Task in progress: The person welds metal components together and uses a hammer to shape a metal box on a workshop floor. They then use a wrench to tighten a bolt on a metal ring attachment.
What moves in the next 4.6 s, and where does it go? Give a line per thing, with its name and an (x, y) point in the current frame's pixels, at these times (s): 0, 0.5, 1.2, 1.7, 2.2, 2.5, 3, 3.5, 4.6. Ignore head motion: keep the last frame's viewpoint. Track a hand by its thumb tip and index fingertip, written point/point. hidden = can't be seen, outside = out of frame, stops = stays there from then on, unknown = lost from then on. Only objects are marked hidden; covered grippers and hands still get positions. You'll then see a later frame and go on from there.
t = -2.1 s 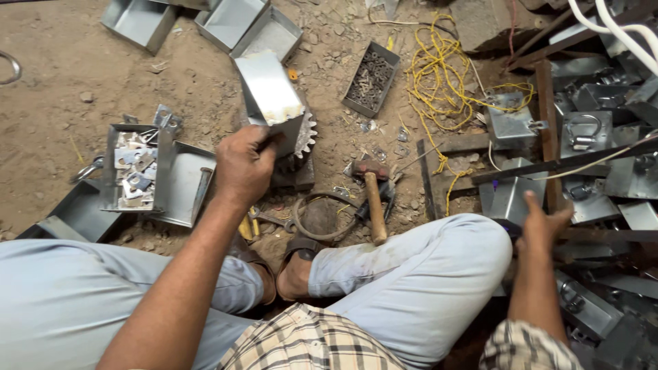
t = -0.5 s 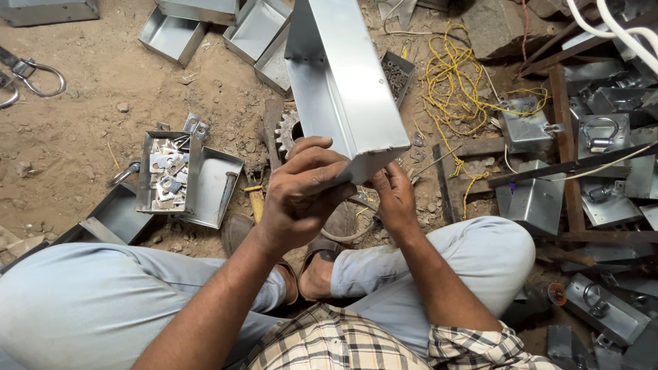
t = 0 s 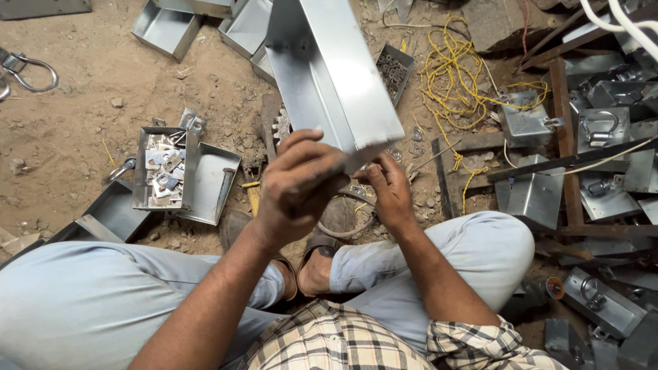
open galvanized metal box with slot: (334, 84) (293, 134) (307, 116) (302, 107) stops
wooden-handled hammer: hidden (388, 183) (410, 156) (400, 147) (383, 151) (382, 145) (390, 136) (385, 134) (389, 127)
left hand: (342, 177)/(352, 155) (281, 92)/(275, 114) (317, 71)/(297, 86) (302, 76)/(296, 55) (304, 78)/(298, 55) (304, 79)/(299, 55) (304, 79)/(299, 54) (300, 78)/(295, 52) (295, 82)/(291, 60)
right hand: (372, 165)/(363, 160) (380, 181)/(393, 170) (401, 165)/(399, 165) (390, 136)/(381, 149) (362, 130)/(365, 147) (359, 124)/(365, 143) (363, 109)/(369, 129) (360, 108)/(367, 129) (371, 96)/(372, 120)

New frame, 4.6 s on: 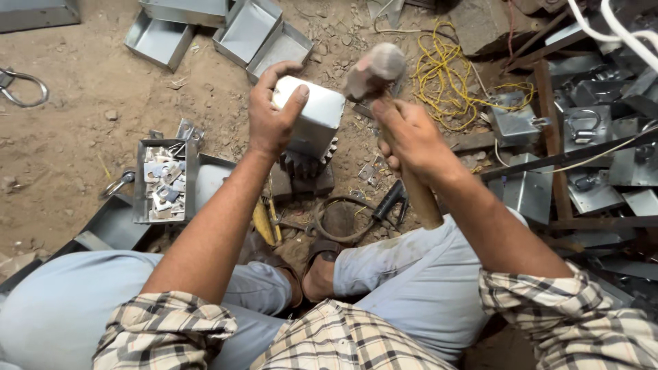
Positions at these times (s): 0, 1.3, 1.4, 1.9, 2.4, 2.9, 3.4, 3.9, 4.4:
open galvanized metal box with slot: (309, 115) (292, 155) (292, 160) (318, 162) (310, 147) (304, 128) (299, 126) stops
wooden-handled hammer: (396, 131) hidden hidden (378, 234) (378, 234) (378, 234) (370, 199) (370, 198) (365, 199)
left hand: (304, 89)/(298, 67) (182, 118)/(214, 112) (177, 125)/(218, 111) (258, 149)/(266, 106) (238, 107)/(229, 100) (298, 163)/(274, 139) (259, 140)/(253, 131) (160, 110)/(158, 104) (127, 128)/(120, 120)
right hand: (381, 102)/(381, 125) (330, 223)/(348, 159) (328, 222)/(350, 168) (364, 190)/(376, 183) (349, 168)/(353, 151) (326, 164)/(338, 155) (365, 194)/(377, 178) (363, 209)/(376, 201) (359, 212)/(375, 191)

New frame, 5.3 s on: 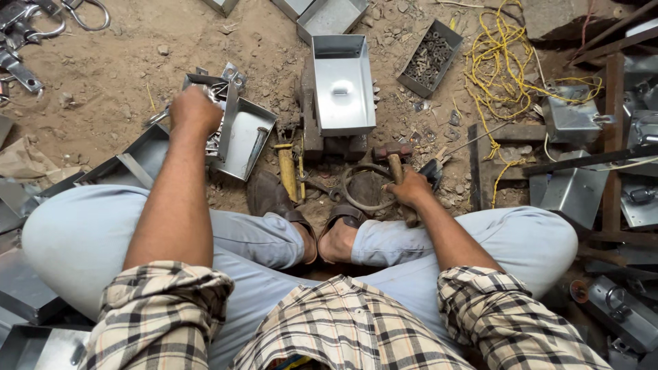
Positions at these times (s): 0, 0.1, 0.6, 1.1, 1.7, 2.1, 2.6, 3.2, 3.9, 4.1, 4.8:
double open-ended wrench: (320, 187) (320, 187) (320, 187) (320, 187) (320, 187) (320, 187) (320, 187) (320, 187) (323, 180) (353, 154) (337, 169)
metal ring attachment with bolt: (159, 115) (159, 115) (159, 115) (159, 115) (159, 115) (159, 115) (162, 110) (88, 26) (259, 115) (282, 129) (316, 193)
left hand: (221, 106)/(214, 102) (215, 110)/(212, 106) (247, 124)/(248, 120) (209, 108)/(209, 100) (105, 20)/(119, 23) (149, 86)/(149, 82) (171, 121)/(162, 109) (75, 28)/(70, 33) (263, 90)/(260, 90) (281, 107)/(276, 108) (329, 181)/(326, 177)
right hand: (385, 188)/(404, 170) (384, 188)/(404, 168) (384, 186)/(404, 165) (386, 186)/(406, 166) (386, 184)/(404, 165) (382, 180)/(400, 156) (380, 171)/(399, 149) (321, 194)/(320, 179) (317, 186)/(315, 181) (330, 164)/(335, 151) (344, 182)/(346, 136)

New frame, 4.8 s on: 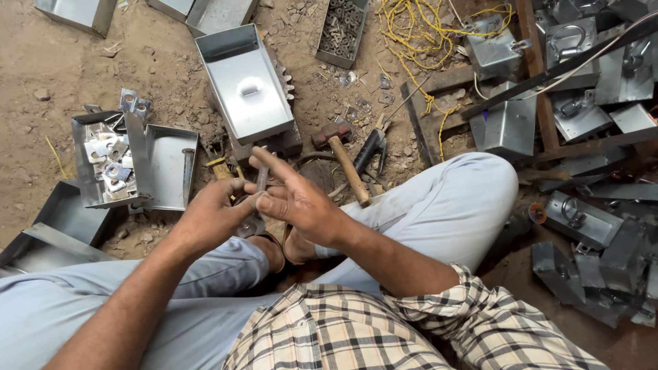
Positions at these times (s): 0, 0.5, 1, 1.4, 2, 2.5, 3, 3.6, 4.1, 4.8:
double open-ended wrench: (261, 185) (260, 187) (244, 185) (245, 177) (247, 175) stops
galvanized metal box cover: (509, 122) (509, 122) (506, 120) (511, 121) (528, 136) (529, 140) (445, 129) (450, 131) stops
left hand: (261, 198)/(260, 193) (262, 200)/(258, 214) (250, 192)/(241, 210) (249, 184)/(240, 206) (256, 179)/(244, 199) (252, 179)/(247, 195) (255, 181)/(243, 200) (255, 180)/(249, 197) (260, 181)/(242, 203) (259, 178)/(252, 196)
right hand: (263, 201)/(260, 149) (259, 221)/(257, 149) (517, 112)/(546, 111) (490, 126)/(547, 102) (511, 144)/(553, 148) (506, 162)/(552, 162) (458, 141)/(483, 120) (519, 141)/(523, 132) (499, 149)/(499, 154) (504, 148)/(498, 137)

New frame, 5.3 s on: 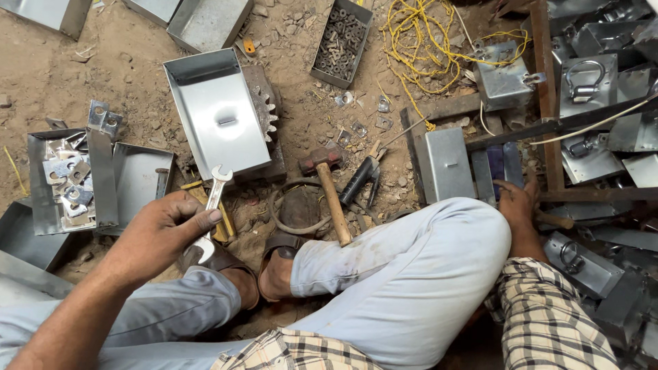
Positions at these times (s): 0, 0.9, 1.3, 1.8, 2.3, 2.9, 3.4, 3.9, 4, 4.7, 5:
double open-ended wrench: (211, 212) (207, 212) (209, 211) (211, 212) (209, 212) (206, 209) (201, 206) stops
galvanized metal box cover: (447, 164) (447, 164) (447, 164) (447, 164) (447, 164) (447, 164) (447, 164) (447, 164) (447, 164) (445, 162) (468, 172)
left hand: (216, 217)/(198, 240) (212, 218)/(202, 236) (213, 217)/(203, 234) (216, 216)/(203, 234) (214, 218)/(205, 237) (211, 214)/(198, 236) (205, 210)/(198, 228) (211, 208)/(197, 231) (207, 209)/(200, 228) (204, 212)/(201, 225) (202, 211)/(207, 221)
right hand: (501, 187)/(492, 182) (500, 191)/(493, 185) (501, 193)/(493, 186) (509, 186)/(499, 181) (504, 184)/(497, 172) (517, 175)/(521, 166) (497, 168)/(500, 151) (512, 163)/(510, 145) (513, 161)/(512, 143) (426, 186)/(455, 152) (467, 194)/(487, 170)

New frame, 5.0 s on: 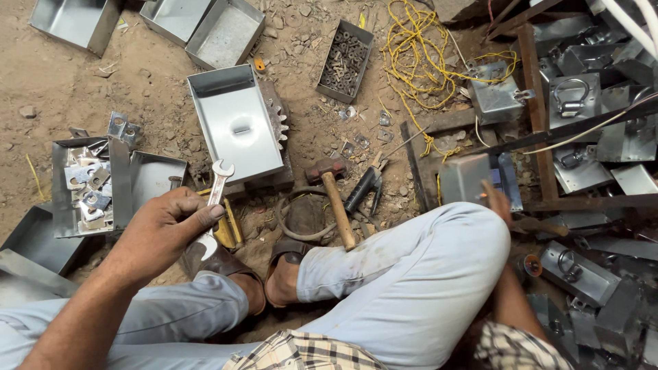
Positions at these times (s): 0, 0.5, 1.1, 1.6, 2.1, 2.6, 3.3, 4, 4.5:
double open-ended wrench: (214, 208) (210, 210) (211, 212) (216, 211) (252, 226) (284, 218) (261, 233) (291, 212) (255, 230)
metal ring attachment with bolt: hidden hidden hidden hidden (241, 251) (176, 226) (178, 229) (185, 211) (200, 206)
galvanized metal box cover: (466, 181) (520, 183) (512, 178) (487, 199) stops
left hand: (217, 214)/(220, 224) (213, 214)/(206, 232) (214, 217)/(208, 230) (220, 218)/(215, 233) (247, 249)/(247, 240) (157, 194)/(180, 184) (83, 216)/(205, 175) (143, 181)/(170, 181) (163, 164)/(193, 175)
right hand: (466, 202)/(484, 178) (498, 199)/(539, 189) (489, 181)/(539, 170) (527, 180)/(555, 164) (243, 228)/(233, 214) (263, 219)/(267, 223) (257, 233)/(251, 246) (293, 199)/(271, 193) (255, 226)/(246, 212)

